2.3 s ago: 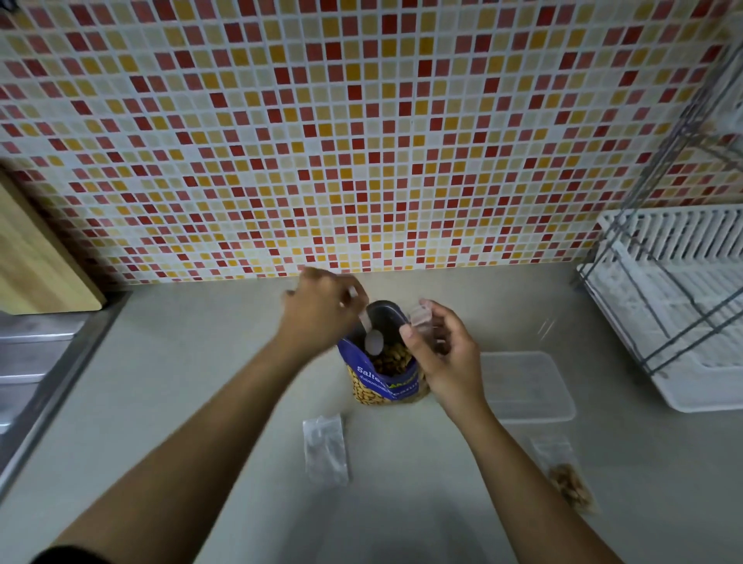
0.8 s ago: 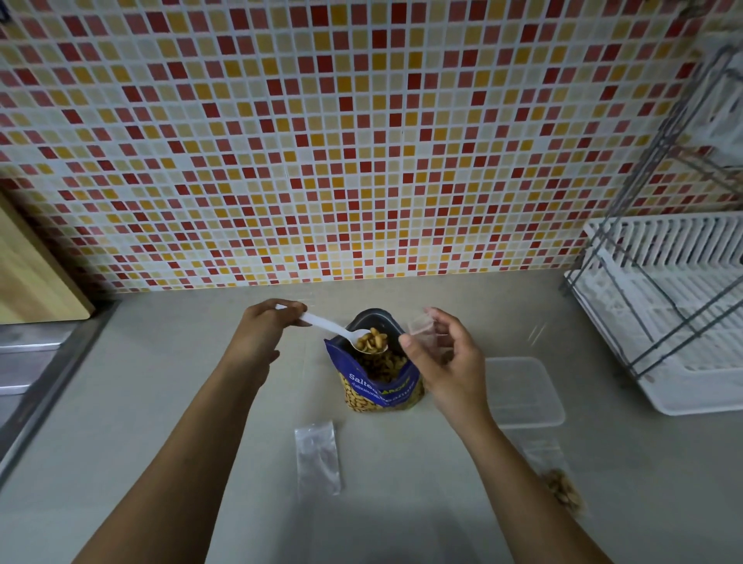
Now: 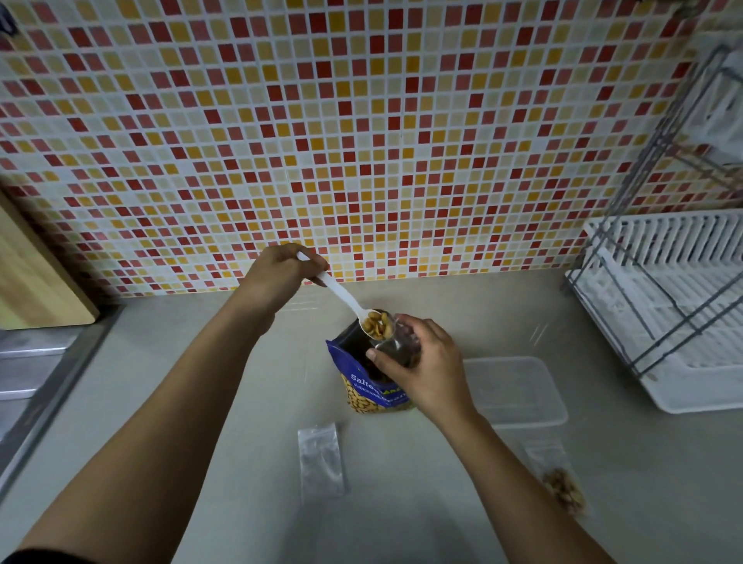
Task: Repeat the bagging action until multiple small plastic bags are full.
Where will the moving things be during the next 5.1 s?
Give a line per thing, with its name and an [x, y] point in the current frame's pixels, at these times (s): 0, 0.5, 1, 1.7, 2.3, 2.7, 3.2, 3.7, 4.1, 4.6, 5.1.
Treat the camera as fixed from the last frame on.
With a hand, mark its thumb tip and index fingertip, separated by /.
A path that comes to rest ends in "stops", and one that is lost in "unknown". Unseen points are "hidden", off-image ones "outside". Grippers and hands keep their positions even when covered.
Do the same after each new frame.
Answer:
white plastic spoon: [342, 294] [360, 274] [361, 346] stops
small clear zip bag: [398, 343] [405, 342] [433, 339] [455, 344] [544, 484] [534, 492] [533, 490] [520, 486] stops
small clear zip bag: [320, 462] [320, 462] [320, 462] [320, 462] [320, 462] [320, 462] [320, 462] [320, 462] [316, 459] [306, 451] [323, 437]
left hand: [322, 259]/[327, 264] [342, 221]/[347, 231] [362, 326]/[350, 309] [454, 354]/[455, 352] [527, 510]/[525, 500] [516, 499]/[508, 491] [494, 484]/[481, 482] [326, 465]/[305, 460] [317, 474]/[296, 468] [306, 469]/[298, 479] [332, 450]/[332, 452]
right hand: [369, 350]/[393, 318] [375, 343]/[400, 311] [417, 321]/[437, 302] [467, 300]/[465, 304] [537, 443]/[538, 440] [532, 453]/[535, 451] [528, 440]/[534, 443] [380, 480]/[384, 458] [374, 486]/[385, 445] [375, 483]/[383, 439] [347, 462]/[352, 449]

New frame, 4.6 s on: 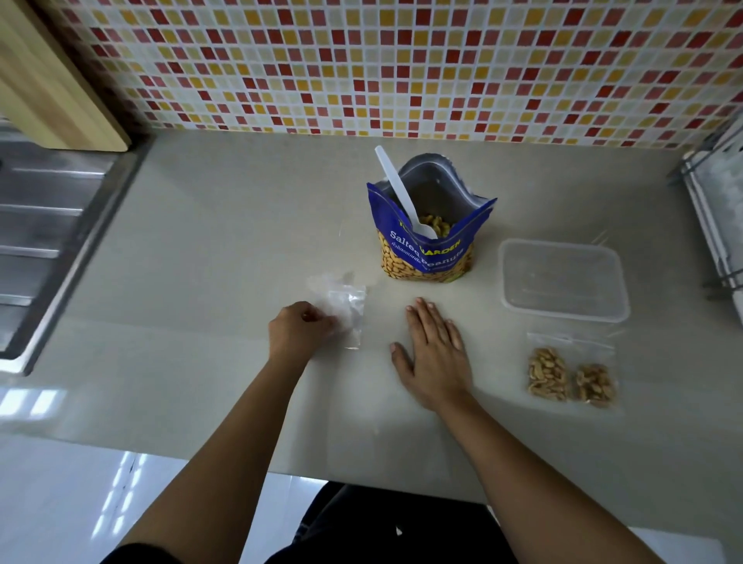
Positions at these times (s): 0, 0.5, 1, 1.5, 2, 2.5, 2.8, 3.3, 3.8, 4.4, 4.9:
small clear zip bag: [334, 302] [353, 290] [395, 310] [440, 308] [438, 311] [441, 308] [440, 300] [452, 310] [449, 298] stops
left hand: [334, 318]/[325, 326] [361, 302]/[362, 304] [373, 298]/[373, 285] [393, 296]/[410, 292] [411, 306]/[424, 299] [422, 294]/[422, 287] [417, 282]/[435, 270] [417, 303]/[431, 267] [418, 299]/[427, 292] [404, 291]/[413, 281] [405, 295]/[417, 277]
right hand: [399, 343]/[414, 306] [376, 316]/[383, 305] [411, 313]/[415, 312] [441, 309]/[449, 307] [439, 316]/[446, 307] [442, 310]/[453, 300] [442, 304]/[450, 295] [453, 312]/[473, 269] [470, 293]/[472, 277] [456, 297]/[459, 305] [458, 298]/[453, 307]

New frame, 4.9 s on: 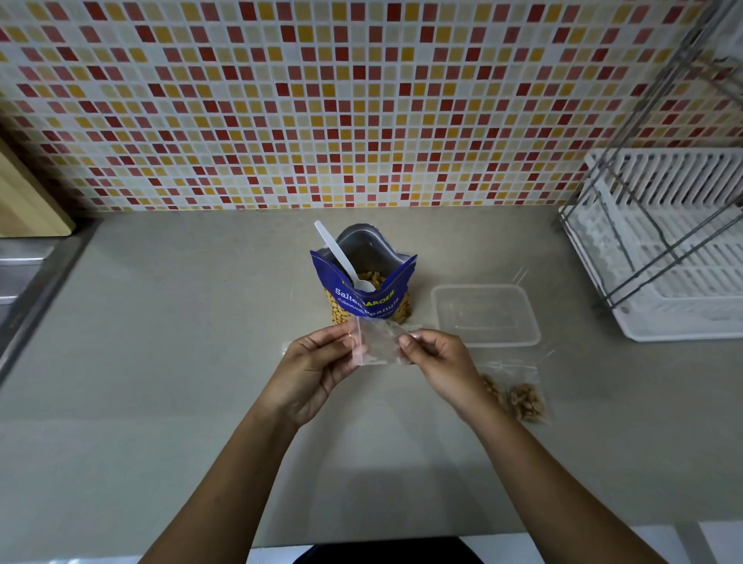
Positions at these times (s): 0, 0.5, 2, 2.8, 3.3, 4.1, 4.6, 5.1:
white plastic spoon: [341, 257] [341, 257] [341, 257] [341, 257] [347, 256] [355, 246] [344, 245] [310, 221]
small clear zip bag: [383, 342] [377, 350] [390, 332] [409, 305] [421, 271] [417, 266] [423, 262] [398, 260]
left hand: [351, 342]/[360, 325] [339, 346]/[344, 339] [350, 274]/[348, 276] [398, 278]/[405, 295] [337, 228]/[320, 220] [335, 227]/[344, 245] [306, 218]/[318, 234] [261, 194]/[273, 203]
right hand: [398, 339]/[394, 347] [410, 335]/[400, 338] [363, 357]/[379, 301] [377, 319]/[396, 270] [394, 282]/[407, 239] [392, 278]/[402, 252] [396, 272]/[411, 239] [371, 271]/[388, 240]

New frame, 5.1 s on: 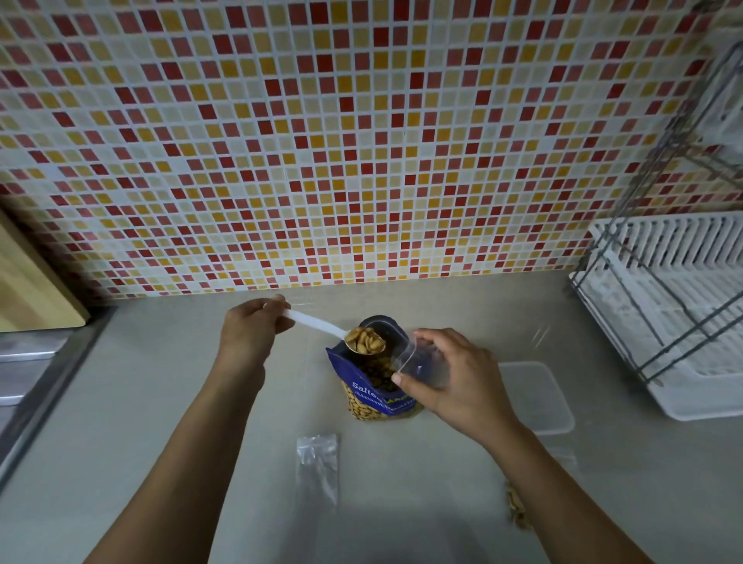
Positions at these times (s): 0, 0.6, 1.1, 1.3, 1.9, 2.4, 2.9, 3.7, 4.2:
white plastic spoon: [329, 328] [345, 303] [333, 268] [364, 345] [375, 352] [348, 343] [329, 306] [334, 298] hidden
small clear zip bag: [420, 361] [405, 350] [414, 350] [428, 354] [433, 349] [431, 352] [404, 351] [414, 348] [438, 325]
left hand: [277, 295]/[289, 302] [311, 251]/[321, 266] [299, 221]/[310, 234] [357, 310]/[354, 317] [357, 320]/[364, 338] [305, 312]/[319, 323] [282, 268]/[292, 280] [316, 257]/[320, 267] [417, 365]/[424, 327]
right hand: [394, 376]/[407, 336] [371, 365]/[389, 330] [392, 350]/[409, 320] [405, 349]/[419, 324] [412, 345]/[424, 320] [407, 353]/[420, 322] [380, 359]/[396, 324] [387, 351]/[412, 323] [420, 305]/[445, 290]

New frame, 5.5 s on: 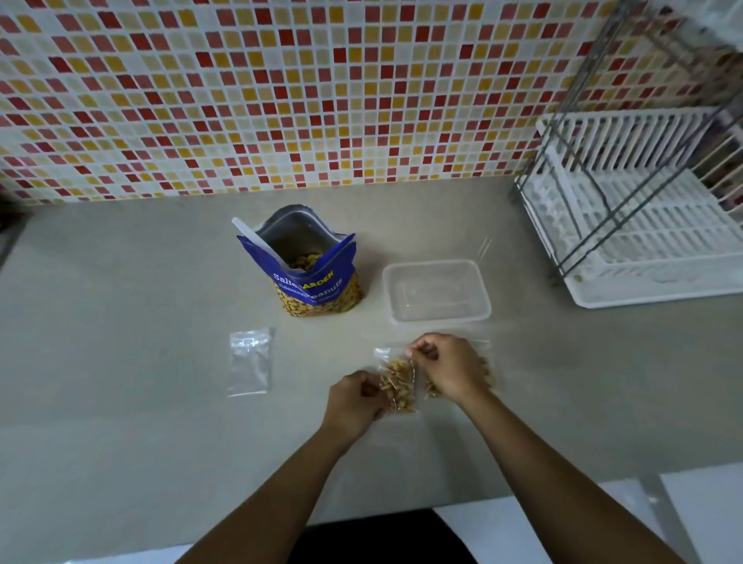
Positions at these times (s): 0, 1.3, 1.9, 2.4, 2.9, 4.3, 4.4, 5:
small clear zip bag: [250, 362] [254, 358] [248, 360] [248, 356] [286, 365] [292, 289] [297, 283] [299, 255]
left hand: [388, 394]/[386, 389] [250, 360]/[230, 359] [240, 370]/[224, 369] [233, 366]/[233, 377] [231, 370]/[229, 398] [254, 300]/[260, 275] [255, 289]/[264, 268] [241, 257]/[254, 239]
right hand: [408, 349]/[410, 351] [302, 392]/[325, 358] [302, 391]/[325, 357] [301, 386]/[321, 354] [280, 354]/[287, 345] [301, 282]/[311, 241] [305, 273]/[314, 233] [335, 233]/[351, 197]

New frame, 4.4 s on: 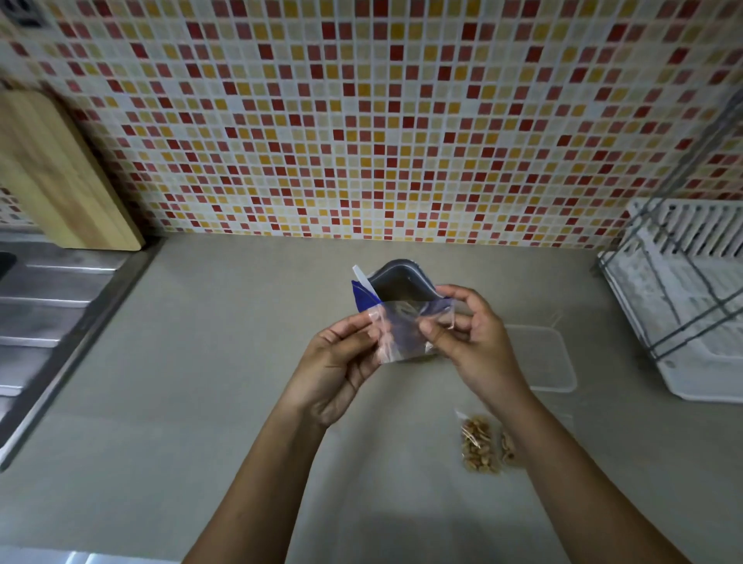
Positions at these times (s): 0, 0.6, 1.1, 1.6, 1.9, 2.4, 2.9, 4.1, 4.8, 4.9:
white plastic spoon: [366, 283] [366, 283] [372, 283] [378, 284] [382, 284] [394, 298] [394, 291] [378, 226] [392, 276] [405, 286]
small clear zip bag: [411, 330] [417, 306] [420, 302] [436, 282] [455, 268] [462, 282] [464, 279] [427, 274] [458, 269] [458, 271]
left hand: [377, 331]/[387, 314] [370, 302]/[387, 289] [395, 293]/[377, 246] [373, 247]/[354, 238] [378, 255]/[375, 259] [381, 270]/[385, 282] [362, 257]/[369, 268] [353, 173]/[361, 187] [389, 247]/[386, 251] [401, 259]/[397, 259]
right hand: [421, 323]/[433, 289] [453, 291]/[468, 262] [389, 326]/[407, 260] [410, 293]/[424, 257] [437, 269]/[455, 239] [442, 275]/[460, 251] [444, 279]/[463, 250] [396, 279]/[418, 253] [443, 256]/[452, 247] [443, 260]/[449, 251]

